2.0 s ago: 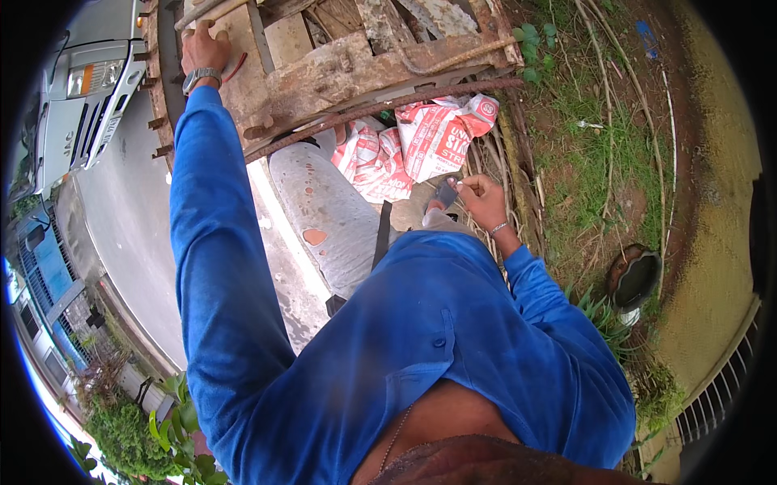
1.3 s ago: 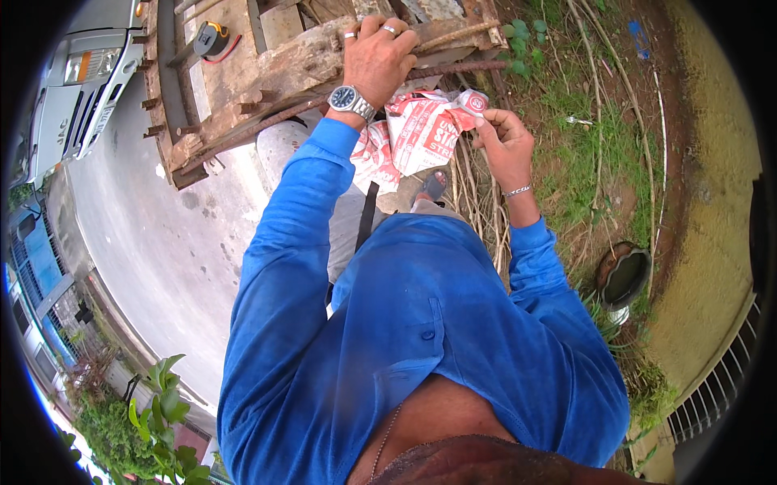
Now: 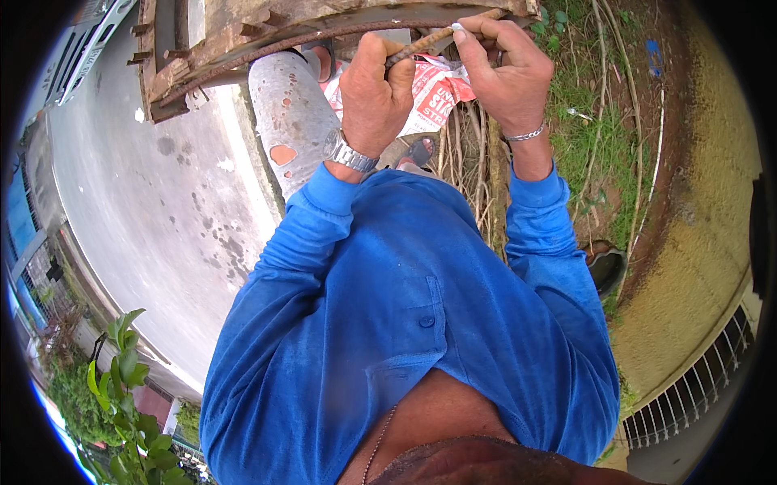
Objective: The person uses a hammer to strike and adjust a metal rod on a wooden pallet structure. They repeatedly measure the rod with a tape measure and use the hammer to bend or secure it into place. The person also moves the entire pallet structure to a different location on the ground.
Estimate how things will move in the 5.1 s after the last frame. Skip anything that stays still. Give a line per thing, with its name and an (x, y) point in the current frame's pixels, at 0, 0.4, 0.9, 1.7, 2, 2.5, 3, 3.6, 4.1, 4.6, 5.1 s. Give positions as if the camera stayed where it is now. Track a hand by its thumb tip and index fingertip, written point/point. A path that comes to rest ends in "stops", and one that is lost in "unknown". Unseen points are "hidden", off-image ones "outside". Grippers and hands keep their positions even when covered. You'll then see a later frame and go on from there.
short rebar piece (bent into a hook): (430, 39) (429, 50) (434, 43) (433, 54) (437, 51) (433, 52) (342, 40) (313, 32) (327, 15) stops
small white chalk piece: (456, 27) (452, 43) (477, 95) (456, 62) (463, 115) (454, 60) (460, 68) hidden hidden hidden hidden
left hand: (411, 57)/(397, 55) (411, 71)/(399, 67) (394, 73)/(395, 78) (402, 79)/(394, 80) (397, 81)/(397, 86) (403, 81)/(403, 88) (310, 82)/(307, 90) (267, 69)/(269, 74) (274, 44)/(278, 49) (272, 46)/(284, 45) (269, 43)/(282, 43)
right hand: (463, 36)/(466, 25) (462, 48)/(462, 39) (481, 106)/(486, 96) (455, 81)/(456, 73) (467, 121)/(469, 113) (462, 74)/(468, 61) (466, 73)/(467, 66) outside outside unknown

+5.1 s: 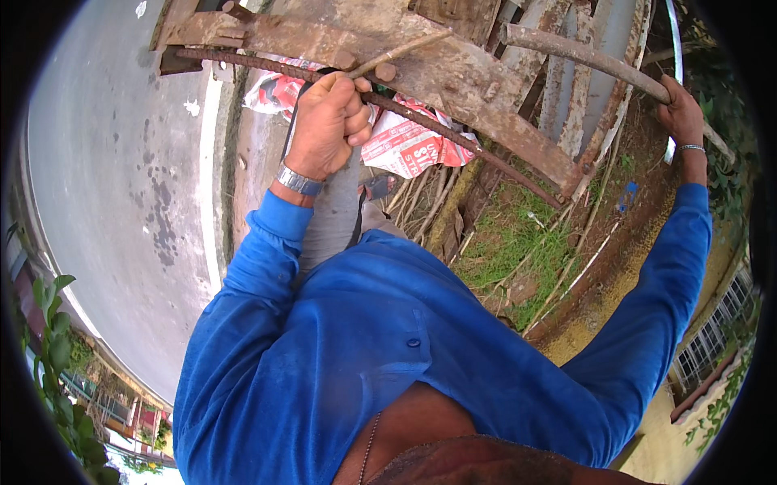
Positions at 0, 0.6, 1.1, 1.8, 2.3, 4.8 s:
short rebar piece (bent into a hook): (396, 52) (399, 56) (395, 59) (384, 60) (375, 61) (368, 72)
long metal pipe: (624, 72) (593, 37) (572, 34) (553, 31) (589, 31) (532, 88)
left hand: (349, 77)/(362, 85) (363, 86)/(374, 86) (361, 84)/(373, 86) (350, 78)/(371, 84) (339, 77)/(365, 82) (340, 84)/(350, 97)
right hand: (663, 94)/(663, 84) (634, 46)/(637, 39) (610, 37)/(612, 26) (586, 42)/(593, 22) (585, 36)/(581, 16) (660, 126)/(664, 108)

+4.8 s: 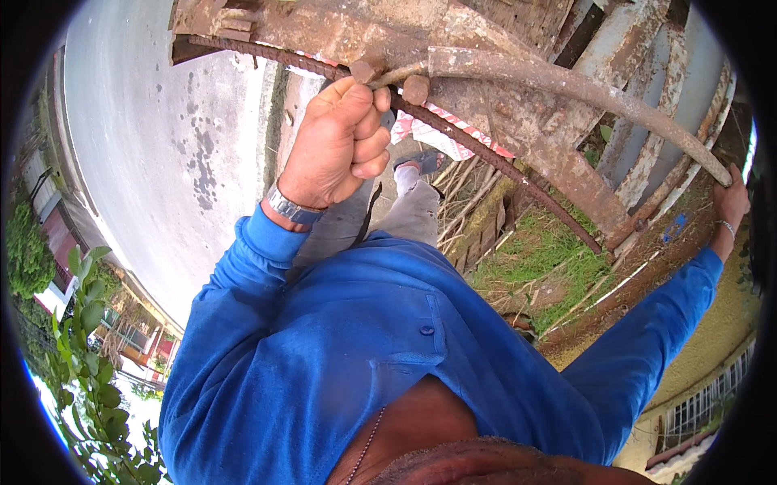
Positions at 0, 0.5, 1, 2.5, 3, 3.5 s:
short rebar piece (bent into a hook): (404, 72) (401, 64) (385, 80) (453, 39) (409, 61) (439, 63)
long metal pipe: (601, 95) (603, 95) (605, 94) (535, 333) (510, 257) (518, 222)
left hand: (369, 85)/(379, 102) (373, 76)/(381, 93) (363, 59)/(378, 71) outside (396, 39)/(404, 54) (386, 46)/(394, 60)

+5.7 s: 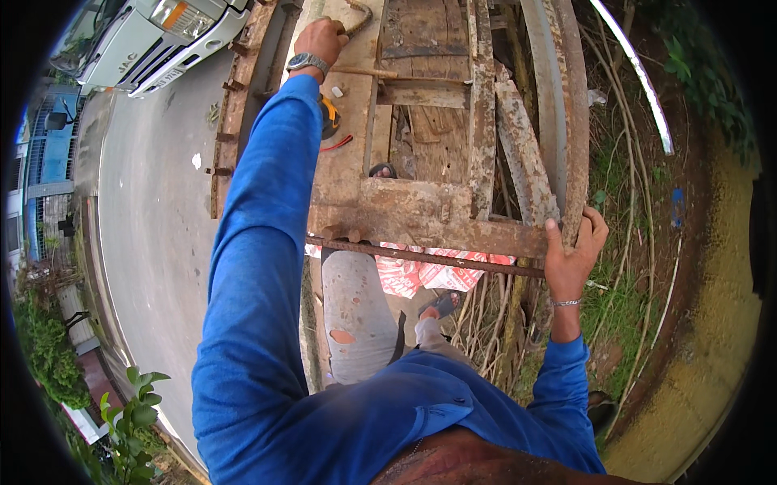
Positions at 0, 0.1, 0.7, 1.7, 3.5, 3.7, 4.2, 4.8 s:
short rebar piece (bent into a hook): (364, 18) (366, 18) (363, 20) (331, 41) (331, 41) (331, 41) (331, 41) hidden
short straight rebar piece: (359, 72) (359, 72) (359, 72) (359, 72) (372, 109) (385, 167) (488, 197) (504, 205)
long metal pipe: (575, 109) (576, 110) (576, 99) (553, 61) (518, 47) stops
left hand: (343, 35)/(340, 28) (344, 36)/(341, 29) (343, 36)/(342, 27) (244, 160)/(245, 150) (381, 272)/(374, 273) (381, 268)/(375, 269) stops
right hand: (553, 222)/(580, 208) (553, 223)/(580, 210) (555, 224)/(581, 210) (559, 219)/(582, 203) (443, 146)/(442, 140) (438, 186)/(439, 177) (534, 216)/(534, 209) (556, 221)/(556, 207)

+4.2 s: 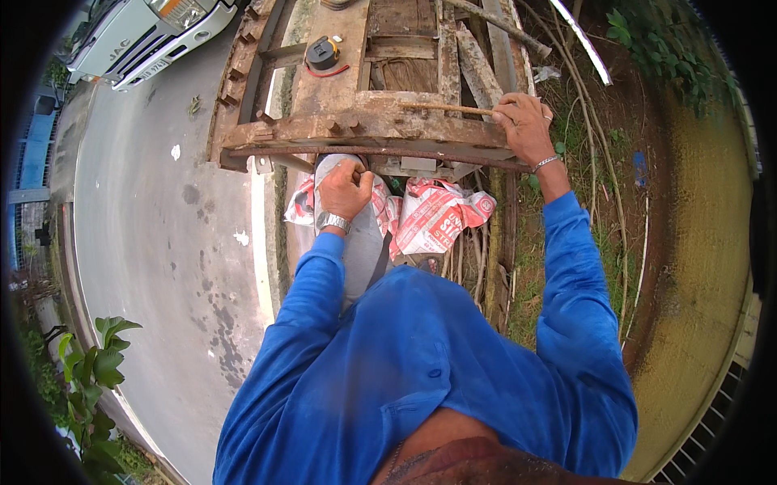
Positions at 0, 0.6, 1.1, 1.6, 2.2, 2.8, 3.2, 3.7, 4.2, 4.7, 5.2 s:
short straight rebar piece: (459, 109) (472, 118) (492, 123) (493, 125) (499, 123) (505, 119) (505, 119) (505, 119) hidden hidden hidden
yellow and black tape measure: (322, 53) (322, 53) (322, 53) (322, 53) (322, 53) (282, 75) (367, 265) (439, 209) (405, 108) (412, 110) (429, 109)
small white chalk piece: (338, 39) (338, 39) (338, 39) (338, 39) (338, 39) (345, 56) (352, 72) hidden hidden hidden hidden
left hand: (369, 175)/(362, 176) (366, 175)/(361, 177) (365, 175)/(360, 176) (364, 177)/(361, 178) (325, 87)/(315, 74) (292, 76)/(282, 64) (364, 254)/(369, 247) (451, 217)/(453, 175) (408, 113)/(409, 98) (415, 115)/(414, 100) (421, 111)/(423, 98)
right hand: (498, 120)/(498, 116) (518, 131)/(516, 119) (538, 130)/(537, 123) (530, 134)/(530, 122) (352, 32)/(349, 27) (342, 45)/(339, 42) (358, 79)/(347, 78) (450, 202)/(447, 199) (551, 122)/(548, 129) stops

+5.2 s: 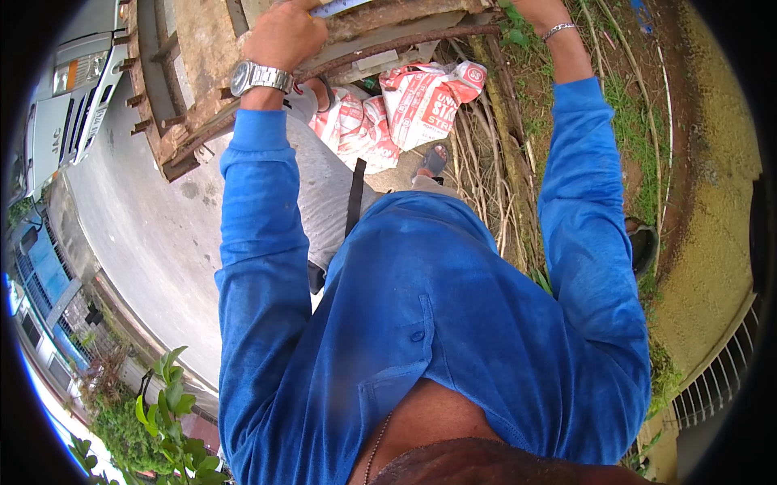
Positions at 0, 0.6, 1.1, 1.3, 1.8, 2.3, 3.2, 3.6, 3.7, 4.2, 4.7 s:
yellow and black tape measure: (319, 12) (336, 8) (357, 1) (356, 1) (362, 2) (361, 1) outside outside stops
left hand: (313, 19)/(312, 3) (319, 12)/outside (355, 1)/outside (356, 1)/outside (359, 2)/(354, 2) (356, 2)/(352, 1) outside (350, 1)/outside (352, 2)/outside stops
right hand: outside outside outside outside (516, 93)/(508, 81) (460, 202)/(461, 194) (453, 30)/(452, 25) outside outside outside outside

